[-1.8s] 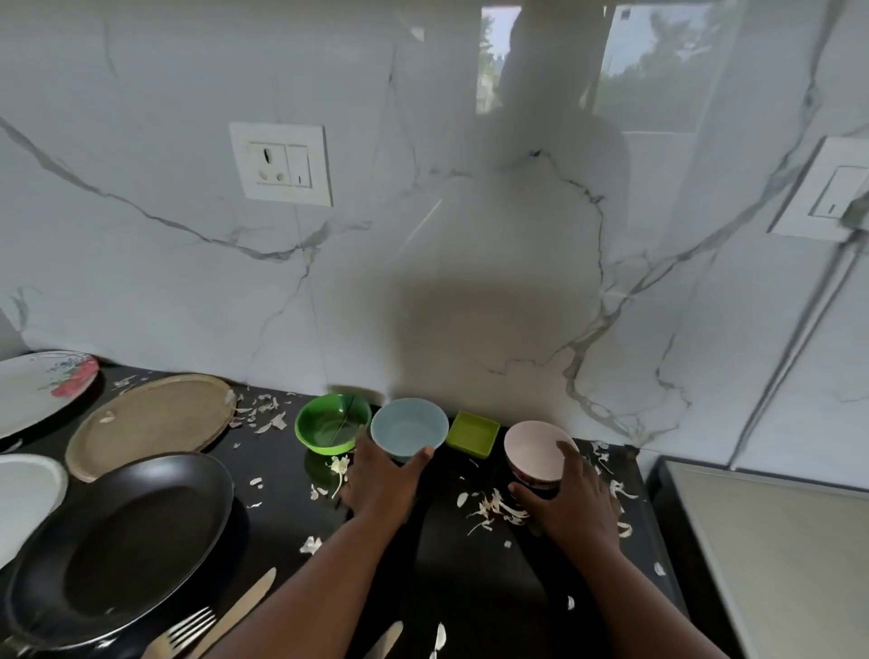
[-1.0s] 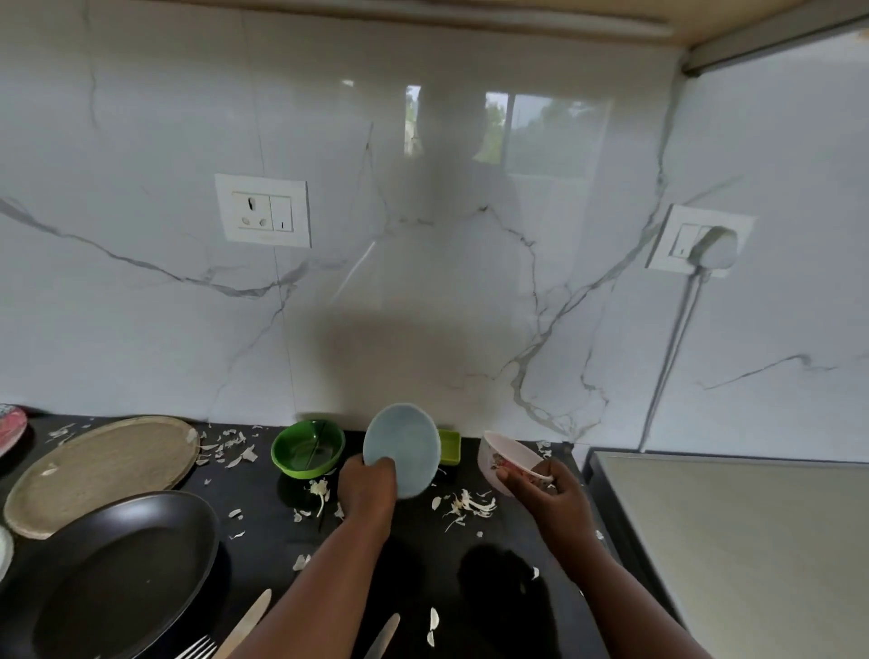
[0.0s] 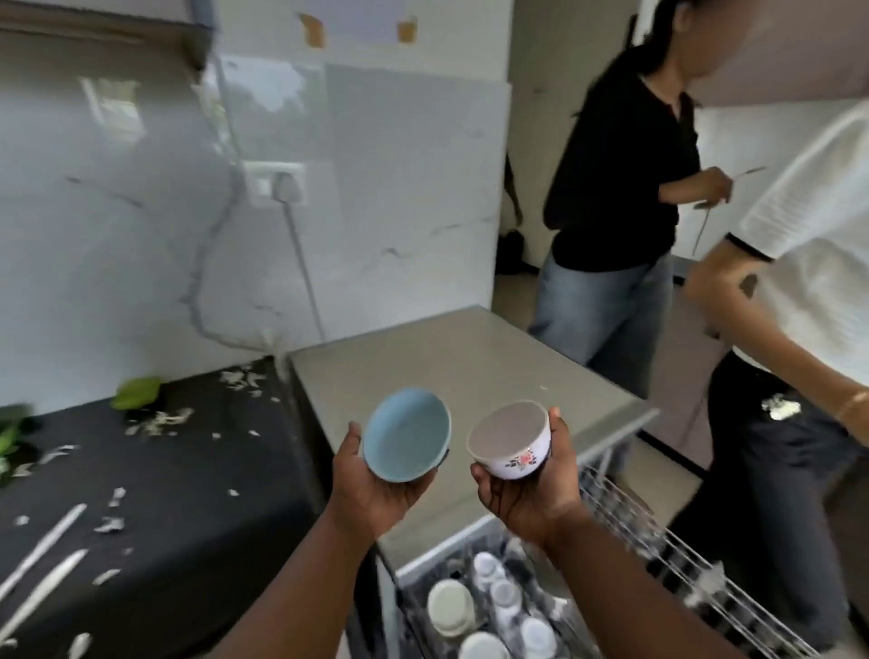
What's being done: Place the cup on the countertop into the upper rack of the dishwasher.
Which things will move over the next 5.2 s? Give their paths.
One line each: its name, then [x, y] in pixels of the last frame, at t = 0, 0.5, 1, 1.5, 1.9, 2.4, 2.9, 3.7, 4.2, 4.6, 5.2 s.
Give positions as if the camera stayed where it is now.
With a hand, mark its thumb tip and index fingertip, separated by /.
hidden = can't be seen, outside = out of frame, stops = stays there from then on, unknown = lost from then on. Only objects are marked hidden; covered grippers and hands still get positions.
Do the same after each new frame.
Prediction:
light blue bowl: [406, 435] [597, 518] [582, 538] [577, 530] stops
white floral bowl: [511, 439] [746, 627] [672, 636] [621, 586] [611, 578] [620, 584] stops
left hand: [364, 419]/[420, 427] [571, 483]/[604, 511] [617, 537]/[570, 520] [598, 552]/[570, 507] [591, 549]/[565, 506] [597, 572]/[572, 517] [580, 608]/[561, 549] outside outside [19, 476]/outside [12, 436]/outside
right hand: [544, 409]/[481, 434] [797, 606]/[716, 613] [671, 600]/[677, 623] [595, 583]/[629, 557] [586, 576]/[618, 554] [589, 585]/[637, 570] [562, 622]/[595, 563] outside/[158, 573] [36, 551]/[98, 462] [112, 438]/[140, 385] [123, 410]/[160, 371]

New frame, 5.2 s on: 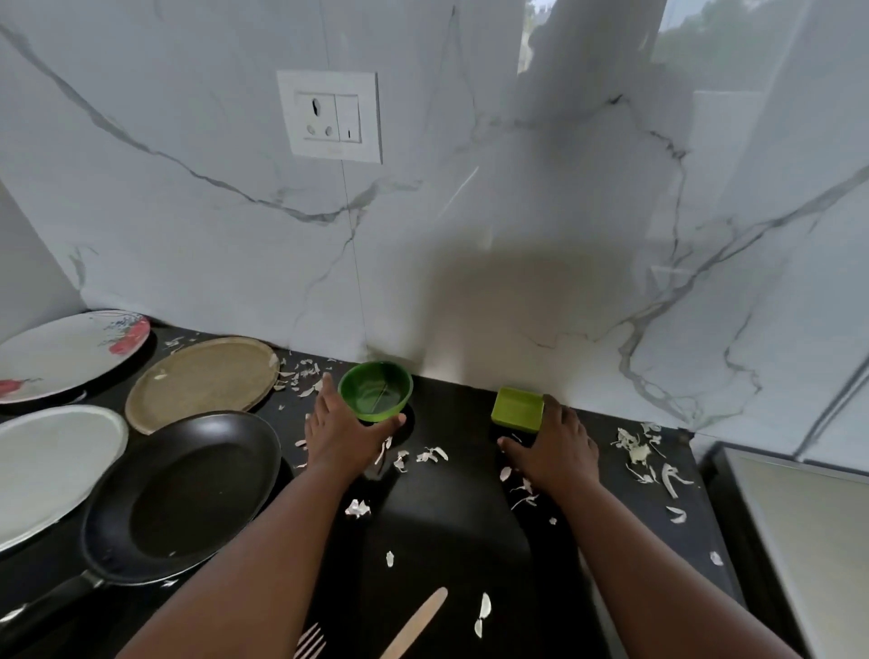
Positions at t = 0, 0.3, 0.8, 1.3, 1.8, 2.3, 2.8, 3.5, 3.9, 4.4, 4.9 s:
round green bowl: [376, 390] [379, 389] [397, 388] [517, 487] outside hidden hidden hidden hidden hidden hidden
small square green dish: [517, 409] [514, 408] [527, 408] [587, 436] outside hidden hidden hidden hidden hidden hidden
left hand: [403, 416]/[322, 374] [409, 407]/[339, 355] [430, 417]/[366, 355] [547, 559]/[473, 420] outside/[697, 648] unknown
right hand: [500, 437]/[550, 395] [496, 433]/[534, 385] [499, 428]/[542, 400] [570, 452]/[575, 457] outside unknown

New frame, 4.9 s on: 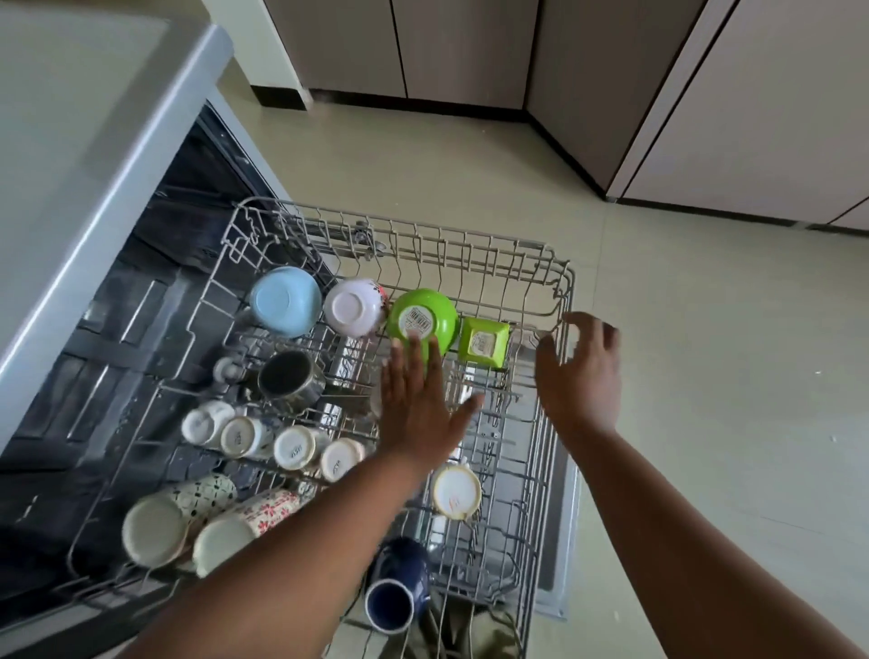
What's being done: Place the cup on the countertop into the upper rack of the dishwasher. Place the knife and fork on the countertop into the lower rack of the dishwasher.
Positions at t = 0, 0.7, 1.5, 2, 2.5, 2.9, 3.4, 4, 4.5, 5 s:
upper dishwasher wire rack: [353, 414] [355, 420] [279, 402] [260, 415] [190, 399] [127, 389] [108, 392] [125, 427] stops
left hand: [479, 391]/[428, 332] [540, 543]/[544, 460] [392, 515]/[392, 449] [394, 502]/[400, 457] [299, 465]/[288, 428] [207, 437]/[194, 399] [216, 433]/[169, 393] [346, 531]/[287, 521] outside/[297, 642] outside
right hand: [545, 334]/[564, 314] [543, 406]/[524, 407] [428, 370]/[437, 322] [423, 390]/[416, 328] [343, 375]/[328, 313] [283, 357]/[243, 296] [270, 352]/[217, 294] [337, 489]/[324, 424] [360, 643]/[346, 559] outside

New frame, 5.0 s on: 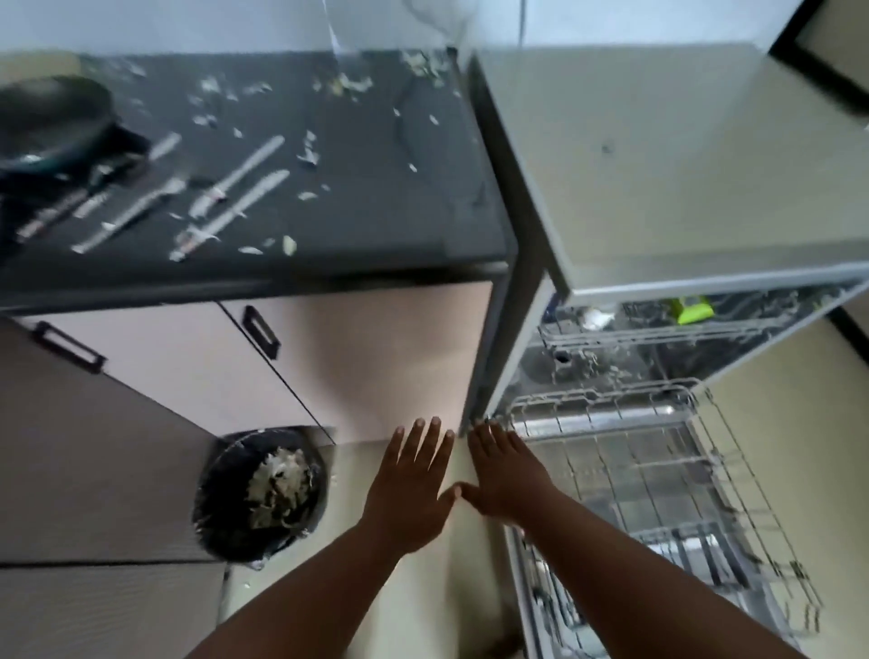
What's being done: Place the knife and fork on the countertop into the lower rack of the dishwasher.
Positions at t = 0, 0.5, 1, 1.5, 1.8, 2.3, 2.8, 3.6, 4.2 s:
steel table knife: [238, 177] [238, 177] [238, 177] [249, 170] [245, 183] [216, 116] [288, 80] [798, 461] [689, 591]
steel table knife: [231, 215] [231, 215] [231, 215] [251, 230] [254, 228] [221, 163] [367, 122] [846, 536] outside
left hand: [456, 490]/[442, 444] [208, 379]/[208, 322] [166, 229]/[139, 190] [242, 181]/[231, 183] [232, 184]/[226, 190] [205, 110]/[209, 117] [272, 30]/[276, 47] [840, 459]/[851, 467] [721, 585]/[721, 577]
right hand: [451, 478]/[471, 418] [225, 370]/[259, 343] [237, 204]/[243, 207] [270, 189]/[261, 183] [268, 194]/[260, 184] [260, 131]/[245, 121] [391, 14]/[387, 30] outside outside

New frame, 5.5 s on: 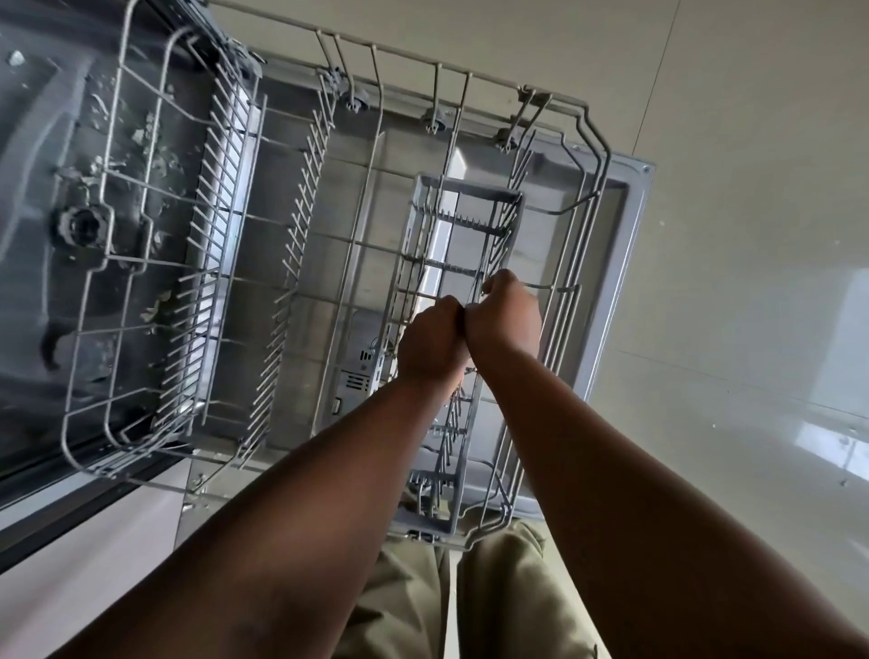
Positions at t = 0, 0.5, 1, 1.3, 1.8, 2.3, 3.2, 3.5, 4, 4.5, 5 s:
steel table knife: hidden [441, 356] [460, 348] [464, 347] [465, 350] [464, 353] hidden hidden hidden hidden hidden
steel table knife: hidden [462, 334] [476, 323] [478, 325] [481, 323] [481, 322] hidden hidden hidden hidden hidden
left hand: [459, 319]/[457, 330] [449, 326]/[464, 328] [472, 324]/[460, 318] [478, 314]/[472, 318] [476, 315]/[470, 313] [475, 316]/[465, 305] outside outside unknown
right hand: [488, 308]/[487, 298] [486, 306]/[483, 300] [493, 289]/[495, 290] [487, 287]/[487, 297] [481, 288]/[489, 294] [483, 286]/[486, 299] outside/[125, 629] unknown

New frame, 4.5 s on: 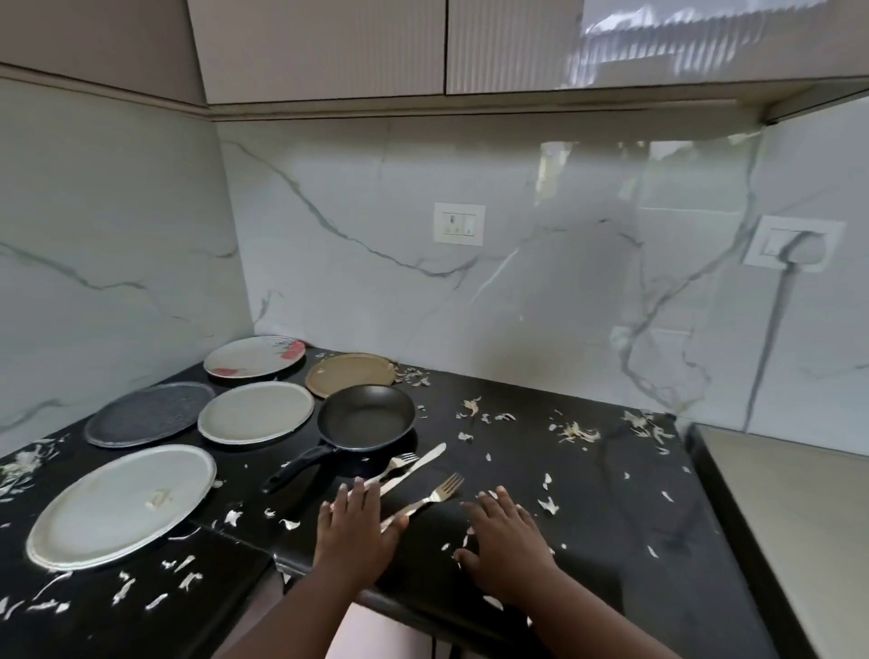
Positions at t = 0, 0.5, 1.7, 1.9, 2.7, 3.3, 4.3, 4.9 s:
steel fork: [382, 474] [370, 484] [651, 530] outside outside outside outside outside
steel fork: [418, 504] [406, 512] [669, 571] outside hidden outside outside outside
left hand: [402, 511]/[374, 475] [358, 495]/[349, 471] [662, 562]/[686, 569] outside outside outside outside outside
right hand: [454, 547]/[462, 495] [416, 508]/[403, 498] [654, 615]/[651, 581] outside unknown

